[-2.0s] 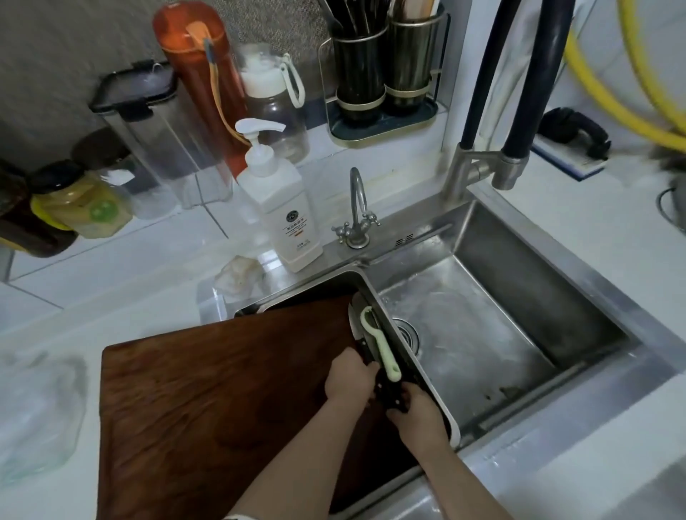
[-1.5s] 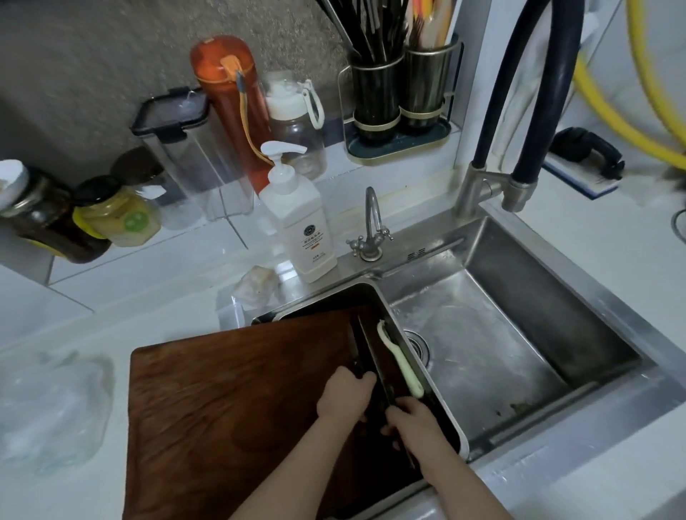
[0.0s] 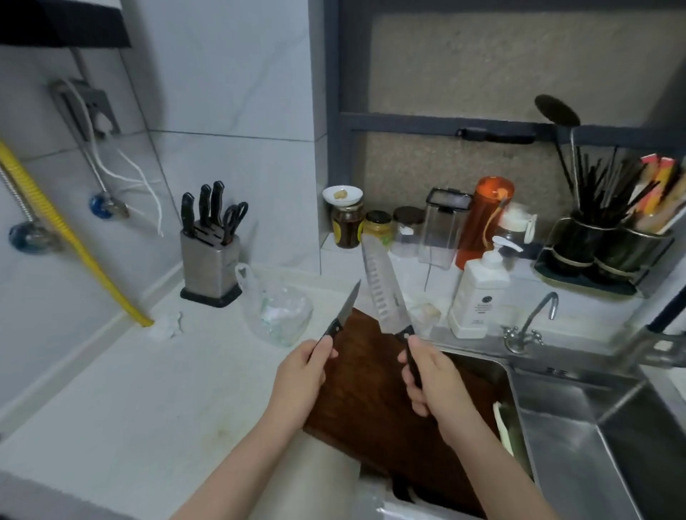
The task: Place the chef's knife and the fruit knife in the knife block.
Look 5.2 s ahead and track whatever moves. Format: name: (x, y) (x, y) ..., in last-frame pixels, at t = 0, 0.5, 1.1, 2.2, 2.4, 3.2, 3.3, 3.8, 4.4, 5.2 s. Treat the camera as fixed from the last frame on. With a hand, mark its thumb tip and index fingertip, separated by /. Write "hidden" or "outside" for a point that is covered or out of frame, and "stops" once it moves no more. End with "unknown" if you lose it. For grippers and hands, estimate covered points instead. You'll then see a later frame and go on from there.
large black-handled chef's knife: (396, 314) (388, 298) (356, 355) (209, 221) (204, 220) (208, 211) (206, 200) (192, 195) (199, 203) (199, 203)
small black-handled fruit knife: (341, 316) (320, 305) (299, 326) (152, 299) (151, 301) (158, 297) (160, 290) (149, 270) (136, 273) (213, 198)
left hand: (325, 335)/(335, 356) (294, 321)/(299, 341) (275, 327)/(269, 350) (121, 314)/(112, 322) (121, 314)/(119, 319) (128, 309)/(129, 314) (129, 305)/(130, 308) (125, 275)/(124, 281) (132, 263)/(138, 267) (140, 310)/(144, 310)
right hand: (410, 335)/(396, 360) (385, 314)/(373, 336) (352, 361)/(346, 384) (215, 224)/(216, 214) (213, 221)/(206, 212) (218, 196)/(221, 188) (213, 183)/(217, 175) (190, 168)/(192, 157) (149, 244)/(131, 230) (213, 181)/(218, 176)

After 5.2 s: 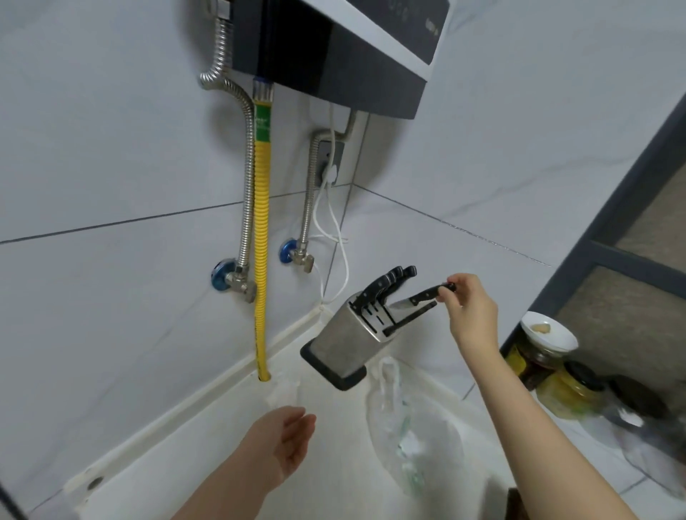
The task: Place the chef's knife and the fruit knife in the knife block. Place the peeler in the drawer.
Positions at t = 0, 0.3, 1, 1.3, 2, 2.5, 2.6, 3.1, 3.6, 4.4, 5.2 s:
small black-handled fruit knife: (420, 297) (410, 301) (407, 303) (396, 304) stops
left hand: (309, 416)/(312, 416) (291, 421)/(294, 423) (290, 424)/(294, 424) (280, 424)/(280, 430) (293, 483)/(293, 489) outside outside outside outside outside outside
right hand: (444, 289)/(447, 282) (427, 290)/(430, 285) (424, 291)/(426, 284) (413, 292)/(415, 286) (416, 422)/(415, 400) outside outside outside outside outside outside

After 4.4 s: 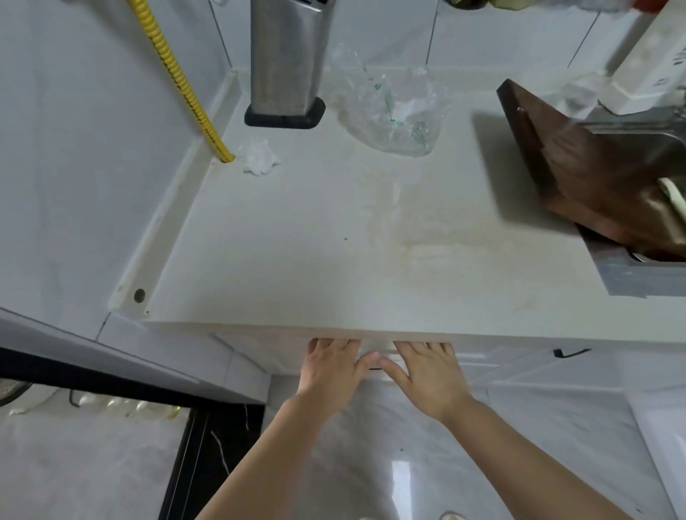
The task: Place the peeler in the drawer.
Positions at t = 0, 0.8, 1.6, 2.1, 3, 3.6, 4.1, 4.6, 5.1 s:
pale green peeler: (675, 199) (675, 199) (675, 199) (675, 199) (675, 199) (675, 199) (675, 199) outside outside
white drawer with wire rack: (375, 354) (376, 396) (375, 451) (370, 417) stops
left hand: (372, 349)/(361, 330) (364, 448)/(358, 415) outside outside outside outside (679, 182)/(671, 186) outside/(675, 175) outside
right hand: (386, 355)/(386, 330) (430, 465)/(432, 436) outside outside outside outside outside outside outside

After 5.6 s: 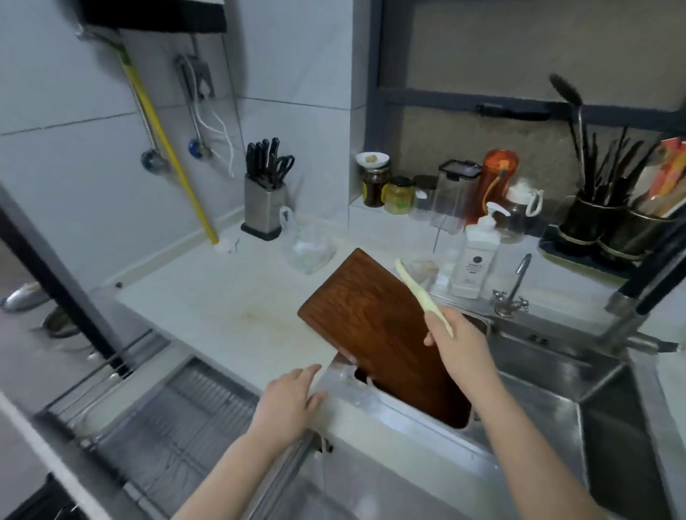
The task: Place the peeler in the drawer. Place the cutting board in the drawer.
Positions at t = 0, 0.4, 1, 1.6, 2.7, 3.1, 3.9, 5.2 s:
pale green peeler: (424, 299) (284, 309) (145, 399) (128, 388) (131, 390) (131, 390) (131, 390) hidden
left hand: (328, 384)/(319, 360) (211, 422)/(204, 398) (63, 403)/(70, 382) (58, 396)/(54, 411) (56, 396)/(61, 406) (124, 366)/(133, 355) (319, 329)/(315, 325) (360, 278)/(348, 284)
right hand: (430, 312)/(421, 317) (279, 323)/(273, 332) (133, 409)/(127, 414) (110, 398)/(114, 399) (112, 397)/(116, 395) (177, 378)/(174, 381) (426, 380)/(421, 379) (432, 352)/(437, 355)

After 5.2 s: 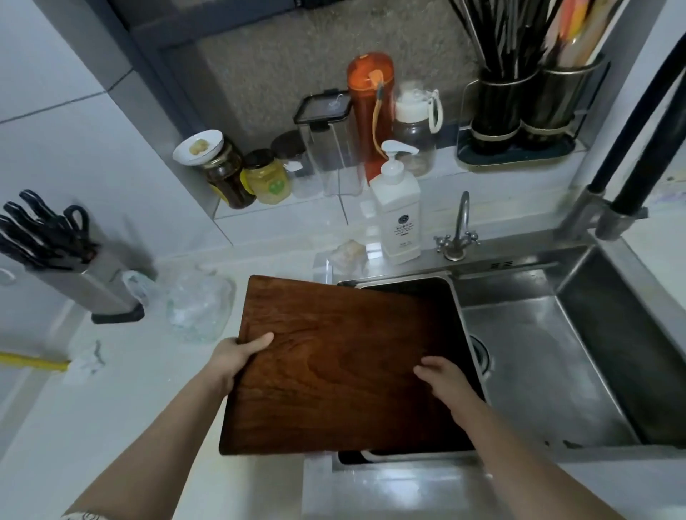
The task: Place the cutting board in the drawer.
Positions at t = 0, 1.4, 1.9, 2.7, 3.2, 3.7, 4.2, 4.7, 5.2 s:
dark wooden cutting board: (348, 367) (249, 314) (280, 274) (293, 195) (316, 222) (352, 266) (345, 239) (365, 320) (330, 519)
left hand: (278, 338)/(269, 346) (16, 338)/(35, 333) (57, 309)/(85, 296) outside/(19, 210) (99, 229)/(131, 226) (191, 252)/(214, 251) (164, 232)/(182, 232) (166, 297)/(192, 310) outside
right hand: (415, 368)/(418, 360) (391, 249)/(401, 231) (418, 169)/(449, 150) (452, 92)/(496, 74) (458, 143)/(489, 127) (519, 215)/(544, 187) (527, 204)/(560, 173) (518, 267)/(537, 250) (437, 445)/(447, 407)

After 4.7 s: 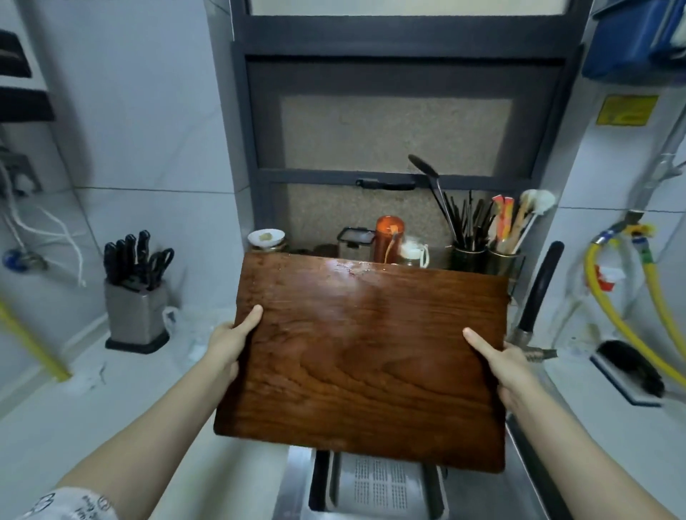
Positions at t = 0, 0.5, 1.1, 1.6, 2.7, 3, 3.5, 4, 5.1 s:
dark wooden cutting board: (367, 359) outside outside outside outside outside outside outside outside
left hand: (264, 303)/(265, 321) (163, 497)/(133, 507) outside outside outside outside outside outside outside
right hand: (459, 328)/(473, 333) (405, 434)/(413, 428) outside outside outside outside outside outside outside

